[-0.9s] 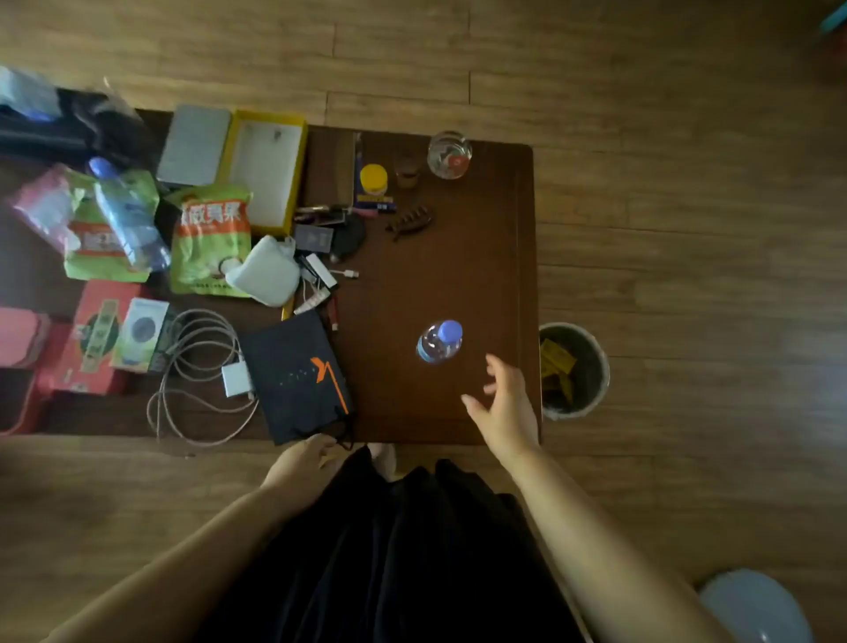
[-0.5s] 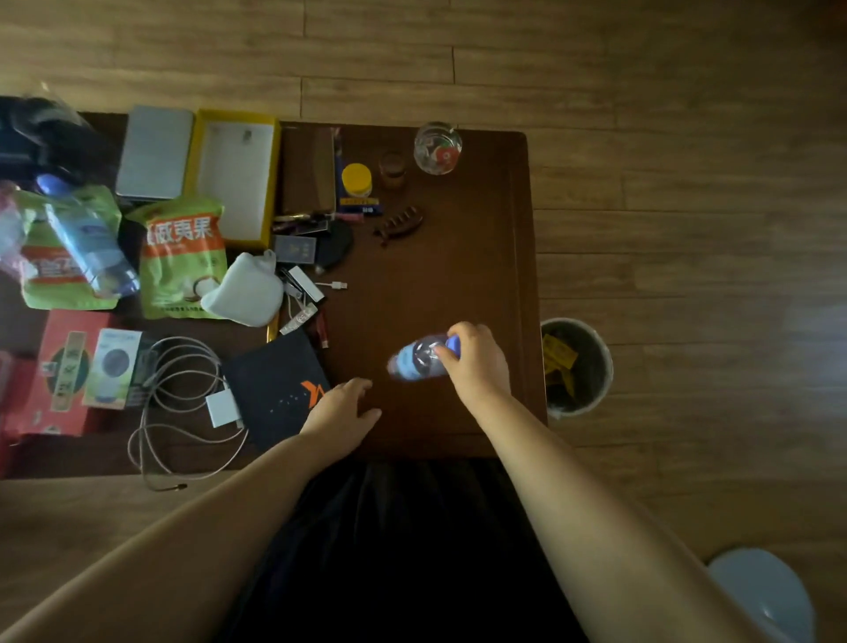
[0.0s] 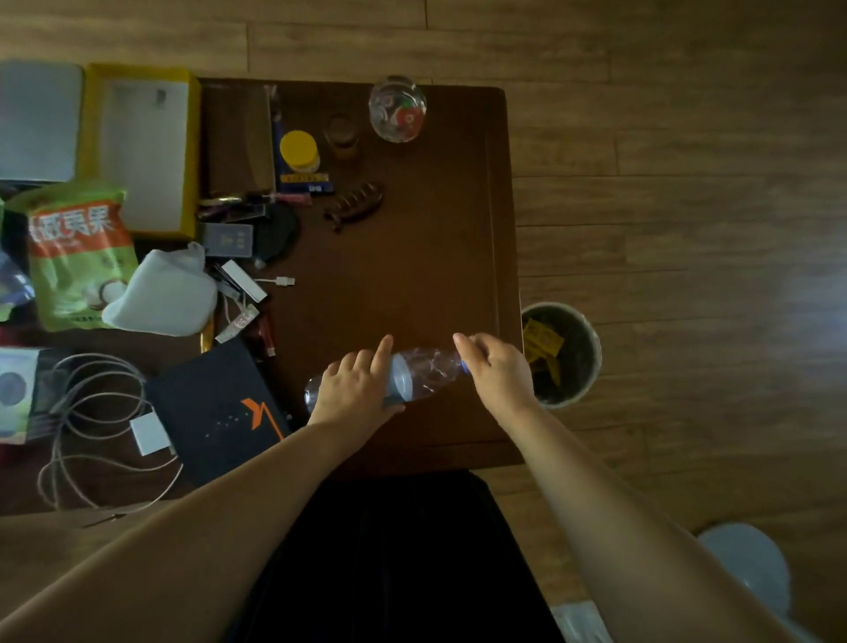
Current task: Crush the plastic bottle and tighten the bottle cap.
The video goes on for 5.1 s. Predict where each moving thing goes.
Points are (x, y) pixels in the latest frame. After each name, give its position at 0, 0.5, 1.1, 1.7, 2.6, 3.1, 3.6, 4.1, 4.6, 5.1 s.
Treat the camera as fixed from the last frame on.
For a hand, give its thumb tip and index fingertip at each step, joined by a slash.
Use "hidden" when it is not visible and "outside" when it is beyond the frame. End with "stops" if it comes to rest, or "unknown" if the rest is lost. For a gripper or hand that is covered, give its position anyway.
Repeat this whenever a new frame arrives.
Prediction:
clear plastic bottle with blue label: (388, 381) (399, 367) (402, 368) stops
blue bottle cap: (466, 362) (458, 330) hidden hidden hidden hidden hidden (482, 330) (463, 337) (460, 347)
left hand: (406, 398)/(383, 327) (424, 381)/(402, 320) (427, 378)/(401, 320) (431, 375)/(404, 318) (400, 347)/(381, 302) (404, 340)/(374, 301) (406, 341)/(371, 303) (416, 348)/(394, 312) (415, 353)/(411, 318) (415, 352)/(411, 319)
right hand: (458, 332)/(459, 361) (448, 323)/(446, 317) (415, 323)/(414, 320) (397, 325)/(394, 310) (399, 326)/(391, 305) (392, 320)/(389, 299) (379, 306)/(375, 291) (477, 323)/(470, 309) (458, 344)/(454, 324) (452, 333)/(453, 338)

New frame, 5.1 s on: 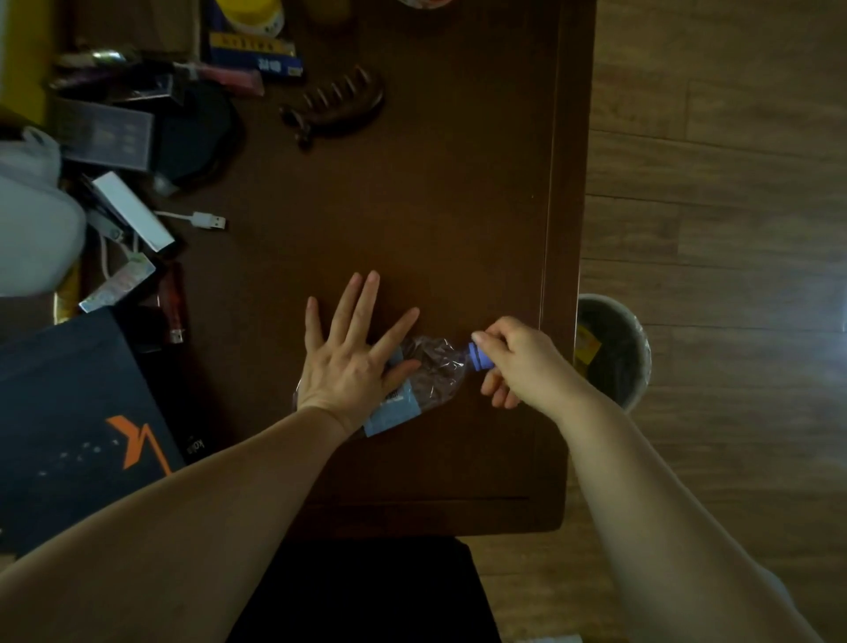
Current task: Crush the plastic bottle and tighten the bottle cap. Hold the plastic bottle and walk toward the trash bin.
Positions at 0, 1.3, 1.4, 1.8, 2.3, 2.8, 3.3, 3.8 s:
clear plastic bottle with blue label: (389, 387) outside outside outside outside outside outside outside
blue bottle cap: (480, 355) hidden hidden outside outside outside outside outside
left hand: (411, 359)/(410, 305) outside/(425, 554) outside/(364, 534) (296, 601)/(288, 543) outside outside/(720, 638) outside outside
right hand: (472, 335)/(473, 341) outside outside outside outside outside outside outside

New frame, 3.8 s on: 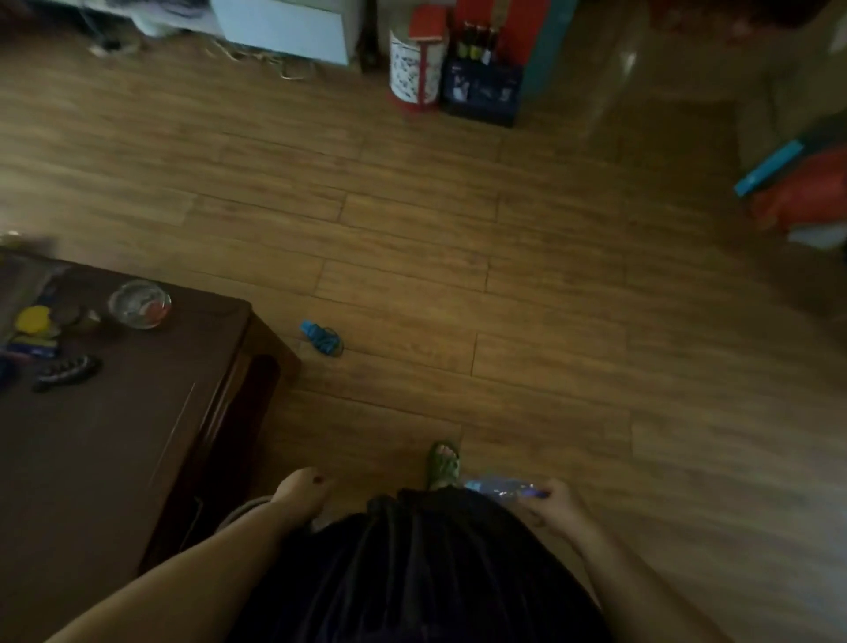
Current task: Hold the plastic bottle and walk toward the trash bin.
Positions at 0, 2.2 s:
clear plastic bottle with blue label: (500, 489) outside
blue bottle cap: (541, 493) outside
left hand: (331, 479)/(327, 488) (52, 31)/(61, 52)
right hand: (514, 499)/(526, 504) outside

